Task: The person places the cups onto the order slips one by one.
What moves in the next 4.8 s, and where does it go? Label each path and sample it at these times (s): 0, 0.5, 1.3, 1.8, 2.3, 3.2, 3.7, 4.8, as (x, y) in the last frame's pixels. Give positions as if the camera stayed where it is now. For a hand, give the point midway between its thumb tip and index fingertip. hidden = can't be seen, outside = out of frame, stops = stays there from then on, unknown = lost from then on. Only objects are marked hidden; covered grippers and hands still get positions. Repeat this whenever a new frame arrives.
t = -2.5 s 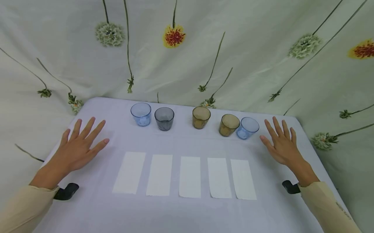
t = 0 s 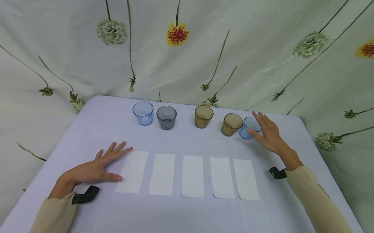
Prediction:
blue glass cup: (250, 127) (250, 127) (250, 127) (250, 128) (252, 129) (258, 140) (257, 148) (255, 159)
right hand: (243, 121) (240, 121) (240, 122) (241, 123) (243, 123) (247, 135) (245, 144) (241, 157)

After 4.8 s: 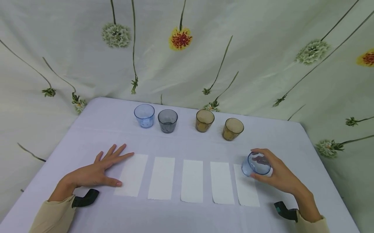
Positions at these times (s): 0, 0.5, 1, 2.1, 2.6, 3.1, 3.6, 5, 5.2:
blue glass cup: (257, 164) (256, 166) (255, 170) (256, 177) stops
right hand: (242, 162) (241, 164) (241, 169) (242, 178) stops

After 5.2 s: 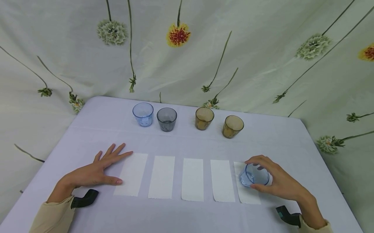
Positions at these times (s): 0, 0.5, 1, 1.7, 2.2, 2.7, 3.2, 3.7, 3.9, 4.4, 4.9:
right hand: (240, 174) (239, 174) (242, 169) (244, 159) (244, 151) (245, 145) (243, 138) (239, 130) (236, 127) (230, 126) (226, 125)

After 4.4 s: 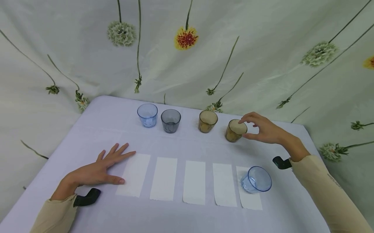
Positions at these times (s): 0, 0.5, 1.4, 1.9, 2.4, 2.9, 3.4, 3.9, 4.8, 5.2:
amber glass cup: (236, 130) (236, 130) (236, 131) (236, 131) (237, 133) (239, 133) (238, 137) (239, 139) (239, 149) (237, 153)
right hand: (234, 130) (229, 128) (225, 129) (225, 130) (226, 131) (227, 132) (226, 136) (228, 139) (228, 148) (226, 152)

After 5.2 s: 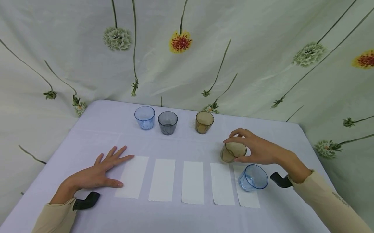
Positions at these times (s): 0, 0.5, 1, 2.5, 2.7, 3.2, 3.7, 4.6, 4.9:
amber glass cup: (233, 152) (231, 160) (228, 166) (227, 174) stops
right hand: (223, 152) (221, 160) (218, 168) (216, 179) (216, 178) (216, 179) (216, 180) (222, 171) (236, 167)

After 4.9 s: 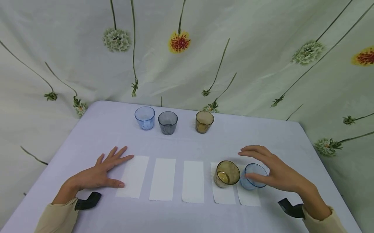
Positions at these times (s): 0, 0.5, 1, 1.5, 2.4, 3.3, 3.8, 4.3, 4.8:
blue glass cup: (253, 177) (253, 177) (253, 177) (253, 177) (255, 171) (256, 170) stops
right hand: (236, 166) (260, 165) (260, 167) (256, 172) stops

